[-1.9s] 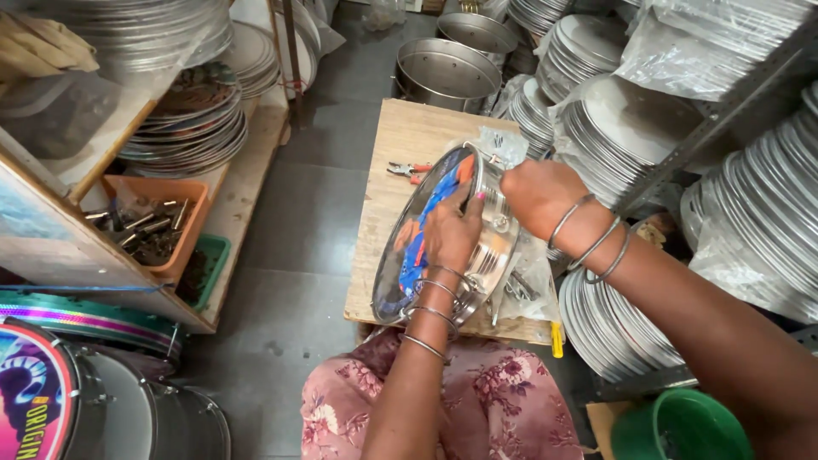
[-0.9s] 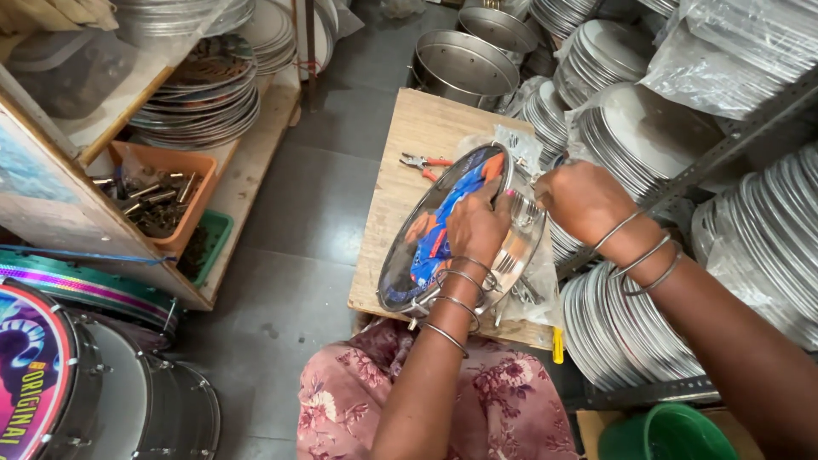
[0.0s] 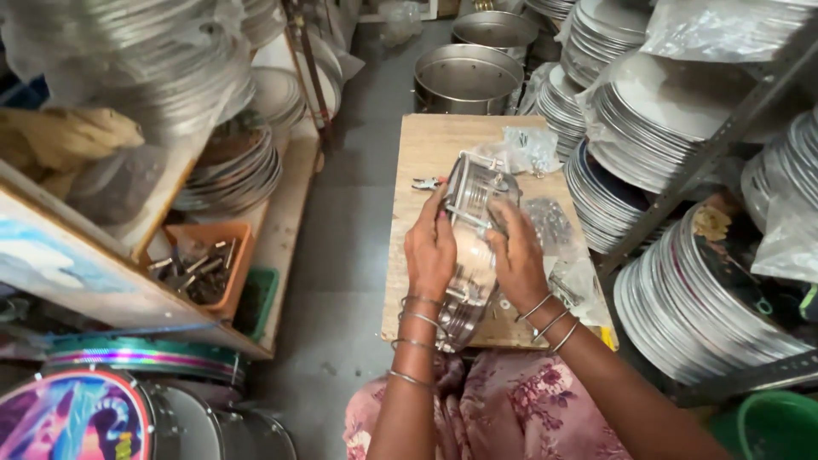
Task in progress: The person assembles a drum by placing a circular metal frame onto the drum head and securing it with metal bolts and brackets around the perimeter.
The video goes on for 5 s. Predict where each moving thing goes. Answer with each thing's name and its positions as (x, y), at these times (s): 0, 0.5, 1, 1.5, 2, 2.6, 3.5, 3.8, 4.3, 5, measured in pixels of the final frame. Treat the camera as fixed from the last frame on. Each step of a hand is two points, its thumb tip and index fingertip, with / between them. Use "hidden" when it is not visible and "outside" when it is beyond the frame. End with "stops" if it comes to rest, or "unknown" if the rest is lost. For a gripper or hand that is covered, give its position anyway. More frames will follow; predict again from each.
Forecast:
metal hook bolt: (470, 218) (473, 218) (472, 216) (467, 214) (474, 209) (486, 208) (488, 214) (481, 213) stops
left hand: (441, 212)/(444, 187) (439, 206)/(439, 206) (436, 203)/(430, 215) (451, 205)/(434, 204) (462, 212)/(447, 200) (465, 213)/(454, 194) (468, 216)/(456, 190) (463, 215)/(454, 189) (465, 217)/(452, 190) (460, 222)/(449, 195)
right hand: (493, 231)/(497, 203) (491, 229)/(497, 211) (490, 225)/(493, 213) (487, 227)/(495, 212) (506, 216)/(505, 209) (513, 224)/(518, 213) (504, 253)/(519, 209) (506, 231)/(510, 210) (503, 227)/(508, 219) (502, 228)/(505, 220)

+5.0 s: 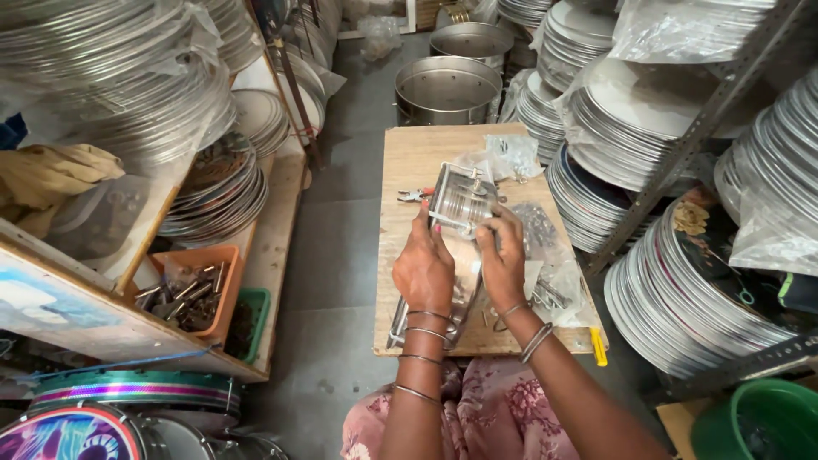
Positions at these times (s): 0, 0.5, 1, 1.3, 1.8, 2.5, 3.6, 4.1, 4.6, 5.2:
steel drum with printed head: (447, 256) (447, 258) (442, 266) (444, 266) (448, 266) (455, 261) (458, 257) (458, 252) (446, 258) (431, 262)
metal hook bolt: (454, 222) (447, 225) (443, 233) (445, 235) (446, 236) (450, 236) (460, 233) (454, 232) (431, 236) (442, 174)
left hand: (435, 229)/(422, 203) (430, 233)/(419, 209) (423, 240)/(412, 219) (425, 241)/(414, 219) (428, 242)/(417, 221) (434, 245)/(424, 222) (442, 239)/(432, 214) (435, 237)/(428, 222) (410, 240)/(401, 228) (410, 216)/(390, 187)
right hand: (478, 232)/(480, 224) (469, 241)/(477, 229) (467, 245)/(471, 235) (468, 249)/(473, 239) (471, 247)/(475, 240) (477, 249)/(481, 243) (482, 248)/(488, 240) (479, 242)/(480, 238) (454, 248)/(457, 239) (413, 286)/(416, 269)

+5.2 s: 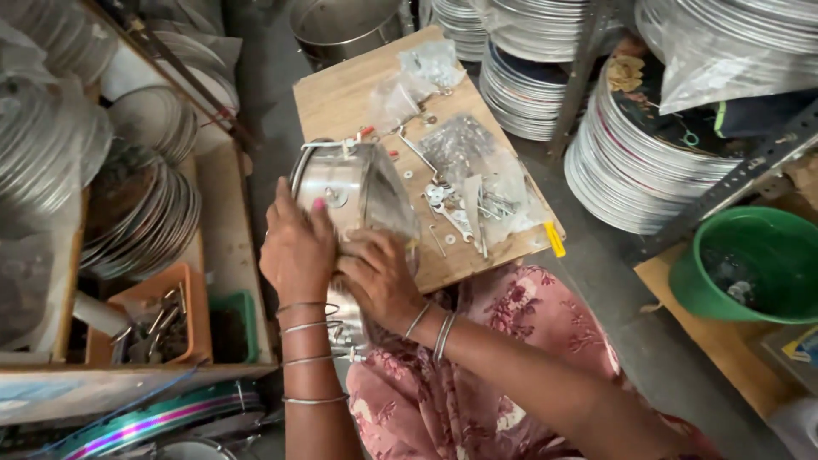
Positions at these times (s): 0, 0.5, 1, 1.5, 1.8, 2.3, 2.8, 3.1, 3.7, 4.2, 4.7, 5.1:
steel drum with printed head: (351, 243) (353, 235) (360, 229) (354, 243) (375, 256) (365, 263) stops
metal hook bolt: (330, 144) (331, 143) (343, 136) (329, 148) (363, 155) (359, 167) (348, 169) (356, 170) (364, 168) (365, 167) (371, 165) (378, 164)
metal hook bolt: hidden hidden hidden (492, 204) (430, 200) (378, 215) (362, 216) (387, 211) (358, 226) (363, 221) (364, 209) (364, 214)
left hand: (312, 203)/(279, 180) (297, 209)/(290, 202) (304, 206)/(301, 204) (298, 216)/(290, 210) (326, 216)/(321, 209) (328, 223)/(322, 214) (330, 226)/(326, 215) (325, 227)/(320, 217) (327, 227)/(321, 216) (332, 224)/(326, 214) (347, 221)/(321, 208) (350, 217)/(326, 193)
right hand: (340, 275)/(335, 258) (506, 236)/(500, 224) (508, 217)/(506, 215) (509, 198)/(505, 194) (466, 190)/(448, 182) (401, 200)/(372, 206) (373, 199)/(346, 200) (404, 208)/(398, 196) (389, 222)/(390, 211) (400, 228)/(383, 213) (395, 223)/(389, 211) (398, 219)/(395, 212)

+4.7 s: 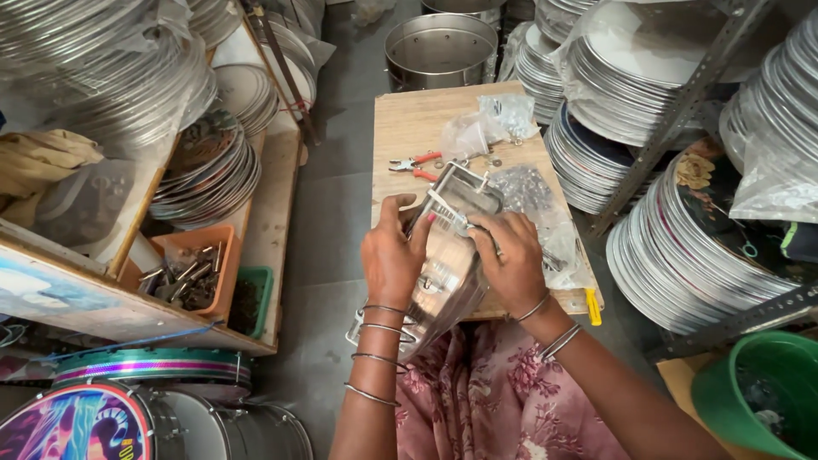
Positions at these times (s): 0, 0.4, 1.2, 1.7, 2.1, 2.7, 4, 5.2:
metal hook bolt: (469, 172) (476, 173) (473, 170) (462, 161) (447, 159) (428, 162) (436, 159) (436, 171)
metal hook bolt: (450, 210) (449, 214) (451, 211) (445, 202) (437, 202) (419, 204) (423, 201) (416, 221)
left hand: (430, 216)/(411, 198) (434, 213)/(420, 186) (429, 211)/(423, 187) (424, 207)/(417, 186) (413, 208)/(405, 190) (395, 210)/(384, 192) (402, 210)/(392, 192) (393, 225)/(381, 209)
right hand: (475, 230)/(473, 218) (478, 227)/(478, 220) (475, 229)/(480, 218) (471, 214)/(475, 209) (457, 213)/(462, 206) (440, 216)/(447, 205) (447, 213)/(451, 206) (459, 179)/(464, 167)

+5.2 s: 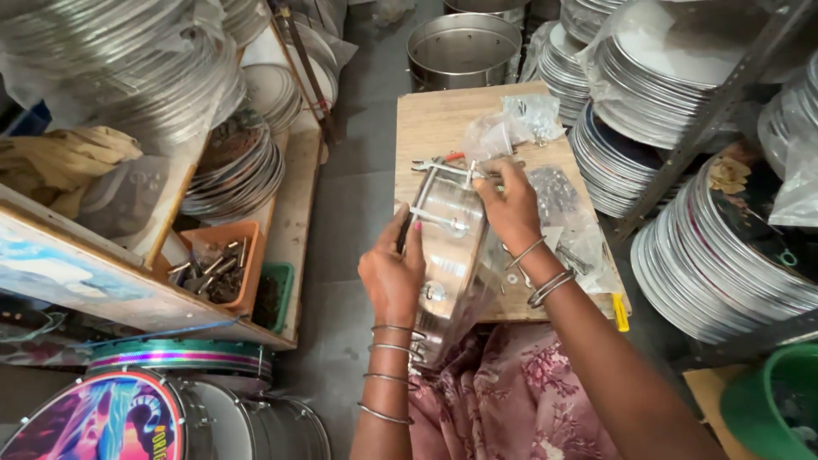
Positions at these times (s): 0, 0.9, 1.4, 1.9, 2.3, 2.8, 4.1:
steel drum with printed head: (447, 262) (448, 265) (448, 269) (447, 276) (461, 290) (454, 296) (453, 301)
metal hook bolt: (456, 170) (452, 172) (452, 168) (450, 175) (455, 191) (443, 198) (440, 206)
metal hook bolt: (437, 220) (441, 223) (439, 216) (435, 224) (458, 253) (446, 264) (442, 274)
left hand: (414, 223)/(402, 207) (420, 229)/(407, 210) (419, 227)/(405, 206) (418, 238)/(404, 216) (435, 266)/(419, 243) (427, 283)/(409, 257) (423, 293)/(405, 269)
right hand: (480, 178)/(485, 166) (478, 171)/(479, 173) (462, 226)/(469, 211) (459, 231)/(464, 221) (479, 196)/(480, 183) (471, 195)/(475, 196) (466, 208)/(467, 202)

